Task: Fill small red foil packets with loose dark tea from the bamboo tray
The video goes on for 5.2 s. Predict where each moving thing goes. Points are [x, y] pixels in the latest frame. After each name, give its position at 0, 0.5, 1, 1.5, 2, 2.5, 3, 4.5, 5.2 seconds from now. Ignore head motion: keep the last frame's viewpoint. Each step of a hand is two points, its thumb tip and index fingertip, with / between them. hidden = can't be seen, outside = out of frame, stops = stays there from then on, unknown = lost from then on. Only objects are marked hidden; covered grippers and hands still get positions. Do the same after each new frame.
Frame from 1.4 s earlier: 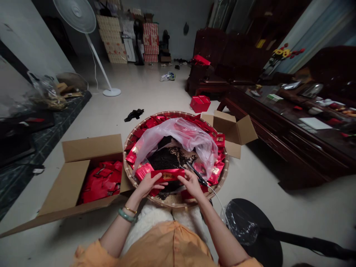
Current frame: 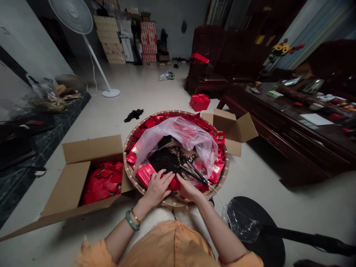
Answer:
red foil packet: [171, 182] [165, 178] [160, 173] [158, 172] [155, 173] [156, 172] [164, 170] [167, 167] [168, 171]
handful of dark tea leaves: hidden hidden hidden hidden [171, 166] [173, 165] [175, 154] [170, 159] hidden
left hand: [169, 189]/[174, 174] [163, 183]/[166, 171] [162, 177]/[159, 167] [161, 176]/[156, 162] [156, 176]/[157, 163] [156, 174]/[159, 174] [164, 165]/[167, 166] [167, 167]/[169, 166] [166, 170]/[168, 169]
right hand: [177, 174]/[168, 179] [177, 170]/[166, 177] [168, 163]/[172, 151] [164, 172]/[161, 161] [170, 160]/[170, 157] [175, 158]/[173, 159] [179, 147]/[175, 147] [175, 151]/[167, 150] [171, 169]/[166, 168]

